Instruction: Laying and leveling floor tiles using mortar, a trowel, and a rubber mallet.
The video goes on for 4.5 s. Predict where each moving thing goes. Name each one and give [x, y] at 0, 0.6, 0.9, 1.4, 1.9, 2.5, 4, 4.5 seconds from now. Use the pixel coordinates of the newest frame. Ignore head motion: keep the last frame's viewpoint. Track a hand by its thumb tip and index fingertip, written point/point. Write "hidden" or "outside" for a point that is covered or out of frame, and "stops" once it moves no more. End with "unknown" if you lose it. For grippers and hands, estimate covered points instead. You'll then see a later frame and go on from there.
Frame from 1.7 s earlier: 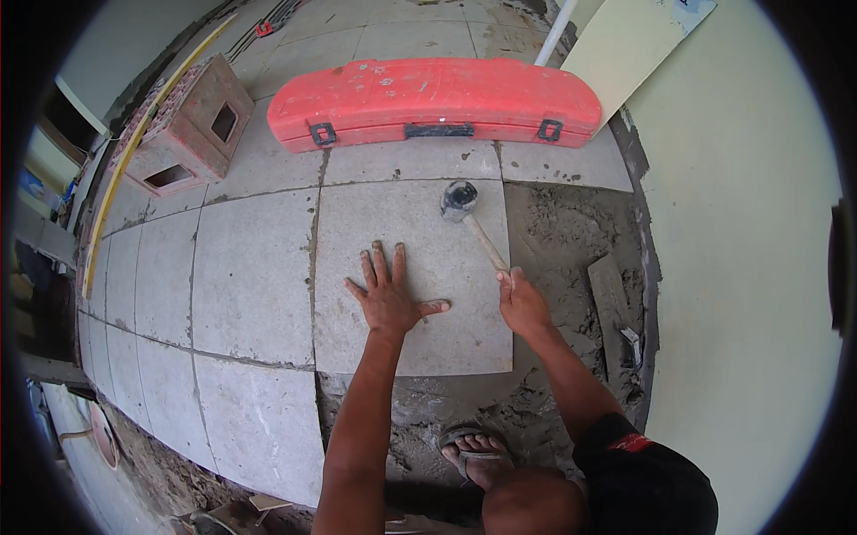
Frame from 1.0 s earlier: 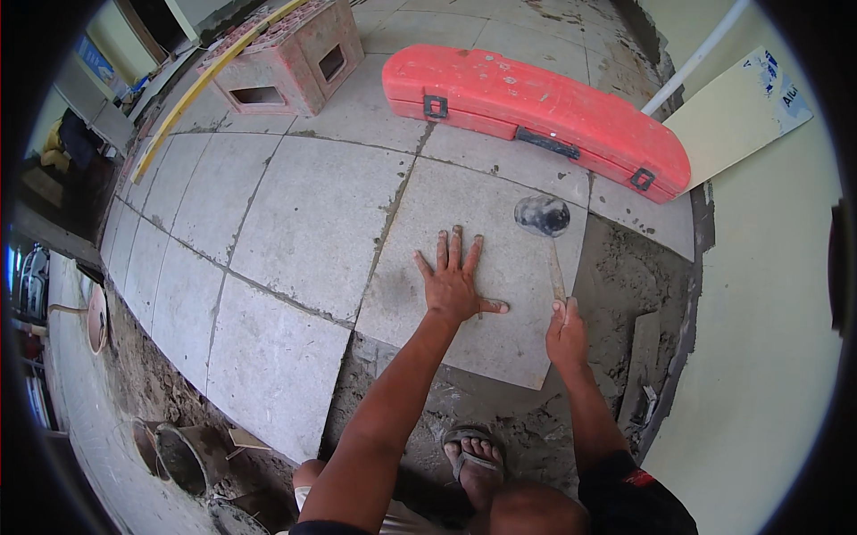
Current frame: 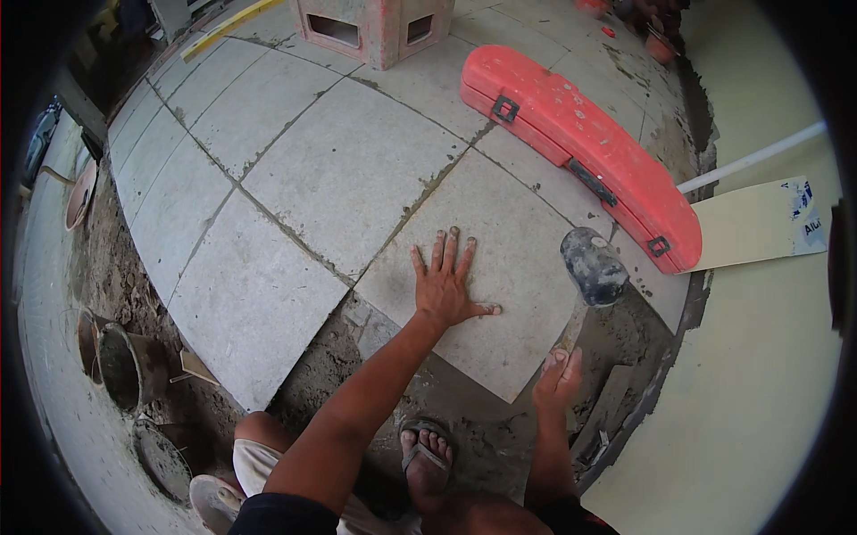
rubber mallet with wooden handle: [585, 294] [525, 291] [533, 241] [525, 260] stops
mortar-covered flat trowel: [603, 415] [603, 415] [603, 415] [603, 415] hidden hidden [604, 409] [531, 465]
left hand: [498, 313]/[471, 240] [496, 313]/[469, 239] [493, 311]/[467, 237] [491, 313]/[465, 239] [493, 314]/[465, 241] [502, 313]/[474, 241] [489, 329]/[477, 263] [464, 334]/[446, 276]
right hand: [564, 350]/[555, 354] [528, 345]/[532, 356] [530, 304]/[540, 310] [599, 241]/[603, 240] [643, 140]/[651, 135] [641, 126]/[643, 131] [596, 419]/[610, 425] [588, 422]/[594, 422]

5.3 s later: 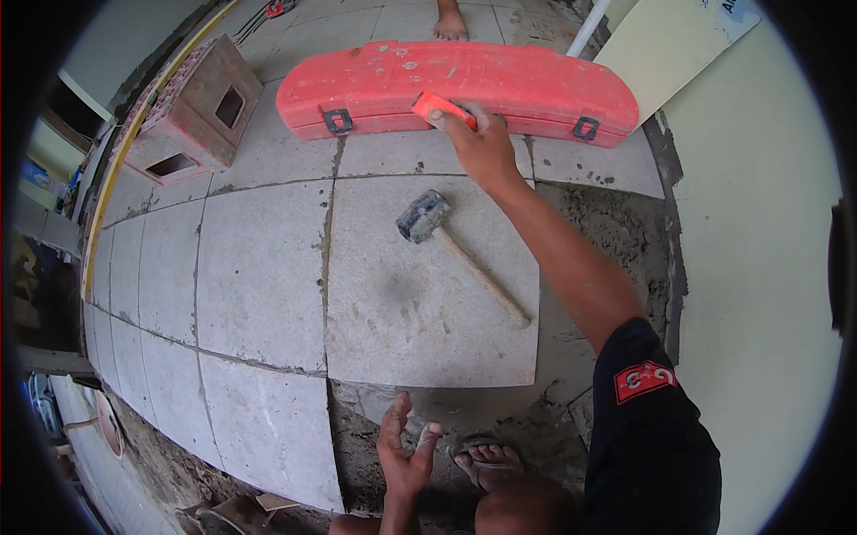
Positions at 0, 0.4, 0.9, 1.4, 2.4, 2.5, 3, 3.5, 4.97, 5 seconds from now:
red tape measure: [443, 111] [513, 391] [473, 454] [529, 477] [463, 180] [468, 176] [471, 178] [474, 184] [480, 385] [480, 385]
left hand: [438, 426]/[403, 395] [515, 388]/[507, 341] [485, 455]/[471, 431] [503, 473]/[516, 461] [476, 201]/[481, 180] [476, 189]/[484, 172] [478, 183]/[479, 174] [476, 188]/[473, 187] [483, 396]/[486, 388] [483, 397]/[486, 388]
right hand: [437, 125]/[452, 113] [505, 413]/[519, 362] [565, 344]/[563, 334] [648, 274]/[648, 262] [631, 190]/[623, 201] [628, 187]/[621, 196] [623, 188]/[618, 197] [626, 193]/[621, 199] [637, 369]/[628, 385] [637, 369]/[628, 384]

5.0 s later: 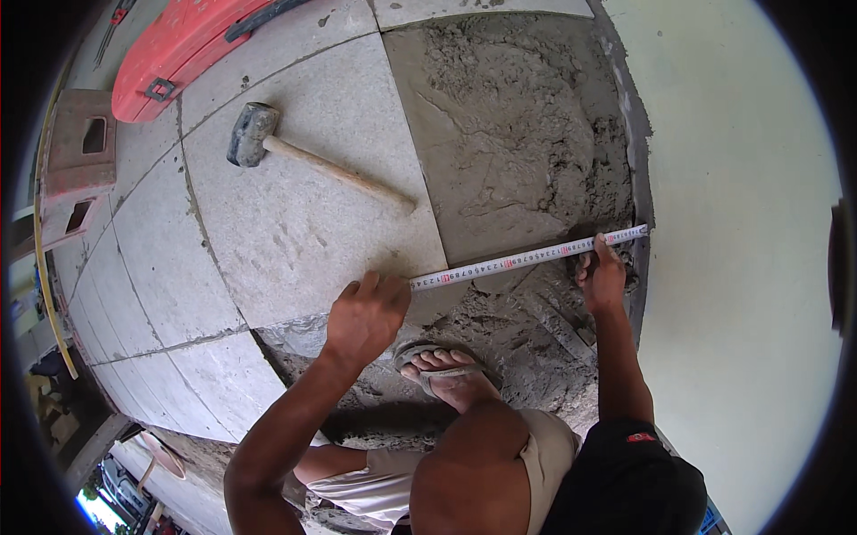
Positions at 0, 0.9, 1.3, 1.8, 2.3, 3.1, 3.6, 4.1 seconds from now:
red tape measure: [394, 290] [395, 292] [390, 297] [379, 425] [396, 418] [266, 425] [271, 416] [270, 427]
left hand: [395, 307]/[397, 294] [396, 309]/[397, 300] [394, 312]/[399, 295] [412, 426]/[413, 410] [420, 422]/[404, 387] [273, 419]/[255, 422] [283, 408]/[254, 412] [396, 514]/[361, 500]
right hand: [602, 234]/[593, 254] [601, 233]/[593, 253] [605, 234]/[596, 255] [566, 224]/[556, 252] [424, 407]/[426, 389] [439, 338]/[453, 314] [456, 342]/[468, 317] [488, 378]/[501, 352]

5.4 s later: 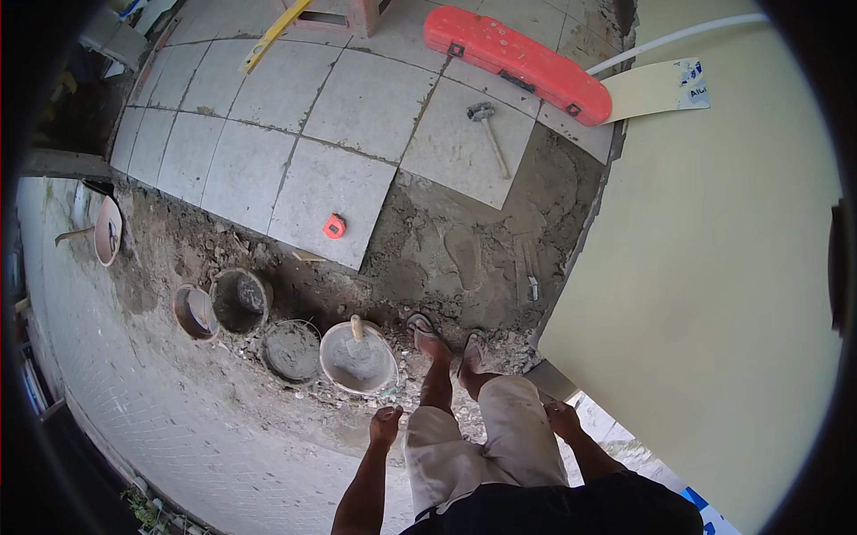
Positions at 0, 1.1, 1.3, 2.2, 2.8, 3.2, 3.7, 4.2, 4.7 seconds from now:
left hand: [400, 409]/[393, 411] [413, 452]/[401, 447] [405, 456]/[395, 452] [394, 465]/[388, 462] [393, 460]/[383, 454] [402, 451]/[399, 458] [410, 450]/[404, 460] [401, 450]/[396, 464] [371, 448]/[373, 449]
right hand: [540, 410]/[542, 407] [501, 464]/[493, 469] [506, 434]/[498, 440] [507, 419]/[504, 422] [517, 414]/[513, 420] [526, 403]/[522, 408] [520, 403]/[516, 409] [511, 416]/[509, 426] [482, 427]/[487, 430]

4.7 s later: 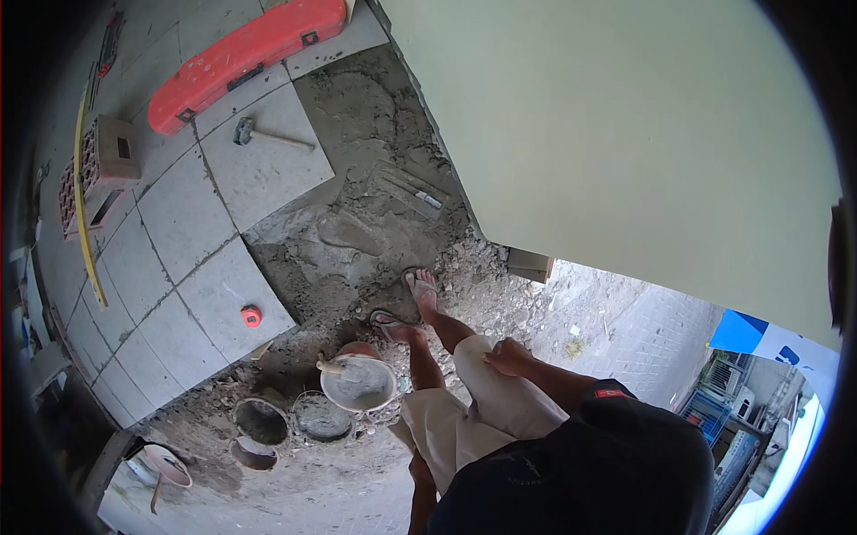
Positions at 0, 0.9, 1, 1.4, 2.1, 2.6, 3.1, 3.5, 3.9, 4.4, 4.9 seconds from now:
loose gray floor tile: hidden hidden hidden hidden [540, 269] [550, 260] [564, 254] [573, 273] [574, 313] [498, 383] [345, 516]
left hand: [421, 444]/[427, 440] [439, 442]/[452, 447] [448, 443]/[458, 448] [471, 443]/[472, 448] [453, 444]/[463, 444] [462, 437]/[467, 443] [460, 437]/[468, 441] [464, 433]/[467, 442] [461, 460]/[465, 461] [426, 494]/[422, 487] outside
right hand: [482, 362]/[493, 356] [539, 258]/[544, 252] [537, 254]/[541, 247] [540, 249]/[545, 243] [551, 256]/[549, 259] [560, 248]/[555, 252] [571, 237]/[575, 235] [586, 281]/[588, 282] [578, 321]/[580, 315] [532, 394]/[535, 382] [369, 525]/[367, 516]

